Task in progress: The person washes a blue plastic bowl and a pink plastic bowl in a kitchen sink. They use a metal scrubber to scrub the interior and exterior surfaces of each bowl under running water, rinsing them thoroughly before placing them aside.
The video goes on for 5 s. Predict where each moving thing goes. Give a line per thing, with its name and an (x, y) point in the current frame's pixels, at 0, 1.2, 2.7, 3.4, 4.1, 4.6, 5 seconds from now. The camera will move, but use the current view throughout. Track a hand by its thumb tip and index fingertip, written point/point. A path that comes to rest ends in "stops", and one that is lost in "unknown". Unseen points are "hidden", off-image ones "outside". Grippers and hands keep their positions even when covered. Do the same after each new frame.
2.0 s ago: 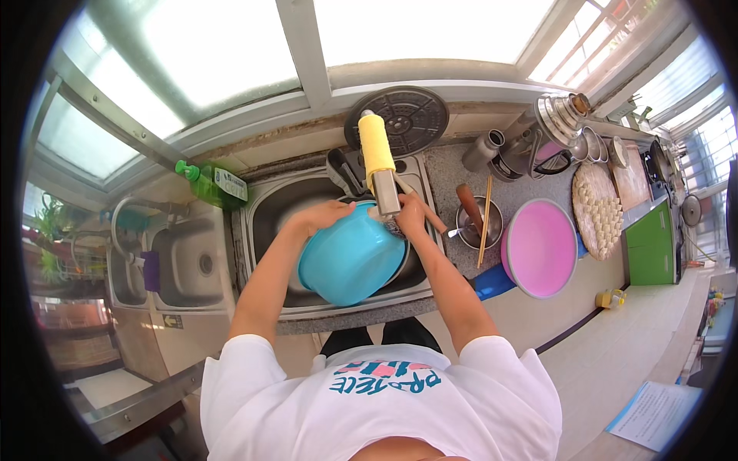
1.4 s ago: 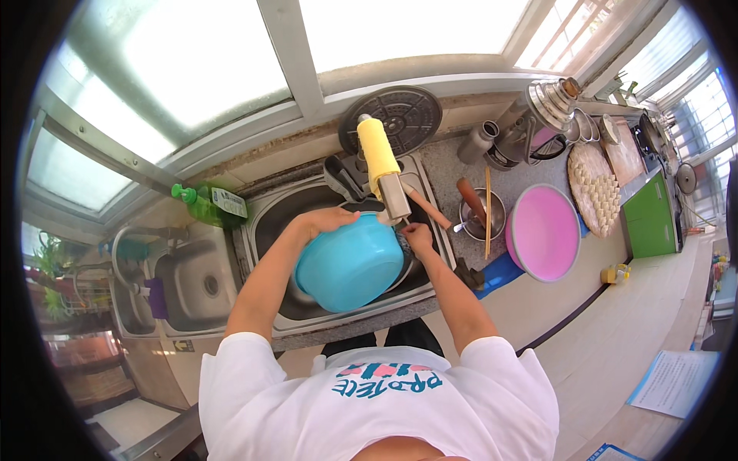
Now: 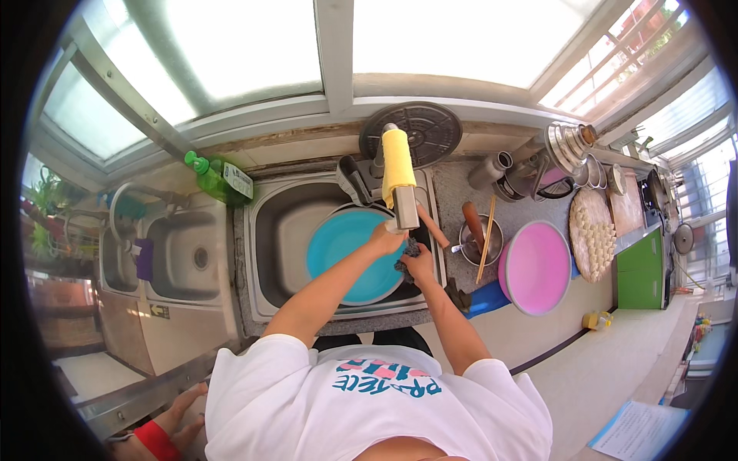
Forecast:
blue plastic bowl: (353, 256) (349, 257) (355, 256) (370, 260) (361, 264) (345, 260) (339, 257)
metal mesh scrubber: (408, 259) (398, 249) (377, 299) (398, 243) (319, 251) (292, 233) (292, 233)
left hand: (405, 232)/(408, 232) (336, 295)/(334, 288) (324, 276)/(331, 279) (335, 285)/(335, 280) (321, 291)/(325, 289) (304, 282)/(303, 275) (302, 286)/(300, 278)
right hand: (400, 257)/(411, 245) (392, 258)/(399, 231) (385, 309)/(372, 296) (392, 255)/(393, 246) (317, 242)/(318, 242) (390, 227)/(388, 229) (388, 235)/(389, 227)

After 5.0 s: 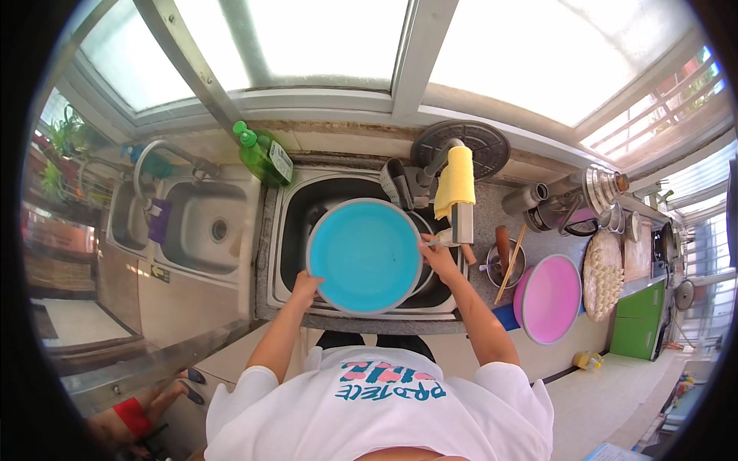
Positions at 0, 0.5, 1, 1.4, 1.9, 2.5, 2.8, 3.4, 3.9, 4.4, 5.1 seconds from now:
blue plastic bowl: (366, 256) (395, 273) (395, 276) (390, 264) (353, 231) (346, 244) (337, 247) (344, 254) (343, 265) (340, 265) (365, 279)
left hand: (324, 278)/(323, 269) (343, 257)/(351, 280) (347, 280)/(351, 279) (344, 283)/(347, 273) (309, 262)/(312, 257) (291, 258)/(285, 240) (289, 256)/(278, 237) (296, 253)/(291, 236) (291, 261)/(285, 242) (287, 265)/(284, 253) (322, 315)/(325, 312)
right hand: (421, 243)/(421, 235) (449, 236)/(446, 241) (451, 253)/(448, 246) (443, 240)/(446, 231) (433, 212)/(426, 206) (403, 244)/(399, 220) (397, 246)/(398, 219) (407, 263)/(407, 240) (404, 275)/(409, 253) (393, 280)/(403, 256) (437, 290)/(435, 280)

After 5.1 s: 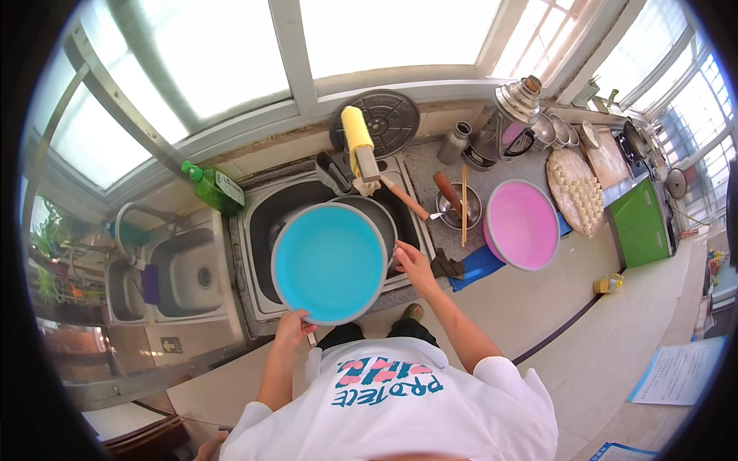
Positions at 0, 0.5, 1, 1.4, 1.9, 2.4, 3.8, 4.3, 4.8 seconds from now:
blue plastic bowl: (330, 263) (399, 251) (443, 222) (465, 204) (512, 197) (520, 209) (526, 210) stops
pink plastic bowl: (522, 225) (522, 225) (519, 224) (537, 228) (559, 258) (569, 289) (452, 255) (356, 278) (308, 279)
left hand: (306, 311)/(310, 310) (359, 297)/(363, 297) (402, 265)/(404, 269) (424, 243)/(426, 250) (481, 221)/(479, 230) (498, 230)/(496, 237) (400, 267)/(398, 261) (320, 308)/(319, 291) (284, 314)/(283, 302)
right hand: (398, 250)/(396, 244) (490, 244)/(477, 244) (503, 255)/(499, 251) (522, 264)/(519, 260) (543, 295)/(541, 291) (547, 323)/(545, 320) (484, 299)/(476, 294) (411, 286)/(407, 287) (367, 237)/(365, 250)

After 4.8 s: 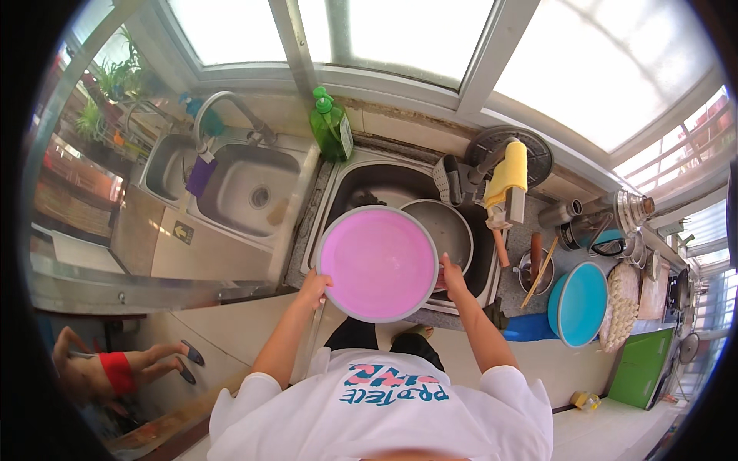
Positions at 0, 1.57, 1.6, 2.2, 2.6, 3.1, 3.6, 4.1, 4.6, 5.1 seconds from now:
pink plastic bowl: (377, 264) (359, 229) (361, 227) (371, 219) (368, 210) (368, 210) (368, 210) (368, 210) (368, 210) (377, 222)
metal mesh scrubber: (364, 201) (358, 176) (359, 172) (393, 207) (389, 213) (386, 183) (353, 129) (345, 127) (379, 169) (402, 229)
left hand: (332, 282)/(334, 269) (334, 258)/(333, 246) (334, 256)/(333, 244) (345, 246)/(341, 244) (358, 244)/(344, 227) (382, 204)/(382, 181) (325, 123)/(323, 94) (323, 119)/(325, 96) (336, 179)/(326, 153) (351, 255)/(355, 258)
right hand: (445, 253)/(433, 261) (375, 184)/(368, 178) (377, 182)/(370, 175) (408, 208)/(409, 197) (406, 212)/(405, 203) (385, 195)/(386, 189) (360, 127)/(356, 123) (348, 124)/(340, 120) (388, 168)/(382, 158) (394, 249)/(394, 241)

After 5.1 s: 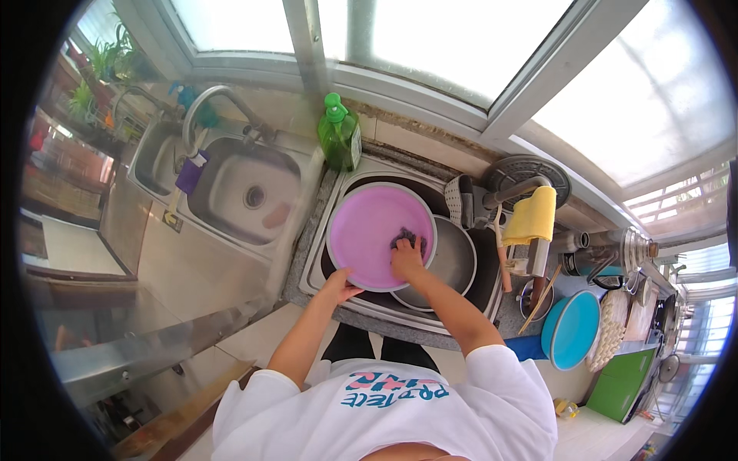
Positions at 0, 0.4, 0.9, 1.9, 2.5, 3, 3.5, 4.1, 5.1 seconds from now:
pink plastic bowl: (382, 236) (384, 235) (391, 238) (391, 241) (384, 237) (398, 242) (406, 250) (399, 245) (387, 238)
metal mesh scrubber: (407, 243) (360, 274) (367, 282) (371, 282) (411, 271) (376, 276) (407, 282) (381, 285) (390, 280)
left hand: (352, 268)/(355, 269) (348, 259)/(364, 263) (353, 262)/(364, 267) (346, 251)/(356, 262) (353, 262)/(362, 265) (361, 264)/(371, 270) (365, 265)/(373, 272) (361, 265)/(369, 271) (362, 270)/(375, 275)
right hand: (397, 263)/(397, 254) (356, 267)/(355, 265) (361, 276)/(363, 271) (358, 289)/(366, 273) (398, 292)/(392, 282) (366, 279)/(362, 271) (394, 291)/(391, 285) (373, 283)/(375, 278) (374, 295)/(376, 284)

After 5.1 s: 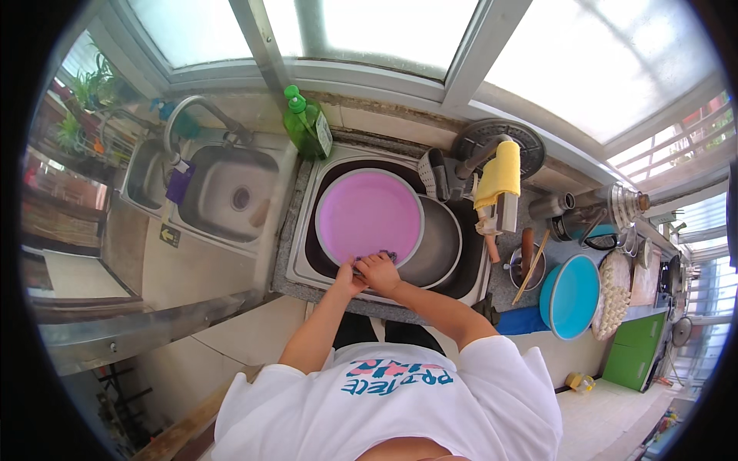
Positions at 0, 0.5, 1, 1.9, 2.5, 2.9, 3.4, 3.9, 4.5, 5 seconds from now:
pink plastic bowl: (369, 221) (369, 222) (385, 228) (379, 221) (375, 226) (378, 226) (380, 231) (381, 225) (376, 223) (387, 230)
metal mesh scrubber: (375, 262) (399, 238) (419, 236) (374, 259) (391, 255) (397, 252) (390, 259) (393, 265) (381, 263) (395, 261)
right hand: (362, 278)/(362, 267) (383, 262)/(392, 257) (410, 257)/(410, 252) (367, 277)/(366, 264) (376, 270)/(379, 270) (376, 272)/(377, 272) (378, 268)/(379, 265) (391, 279)/(385, 267) (381, 276)/(374, 265) (377, 269)/(386, 267)

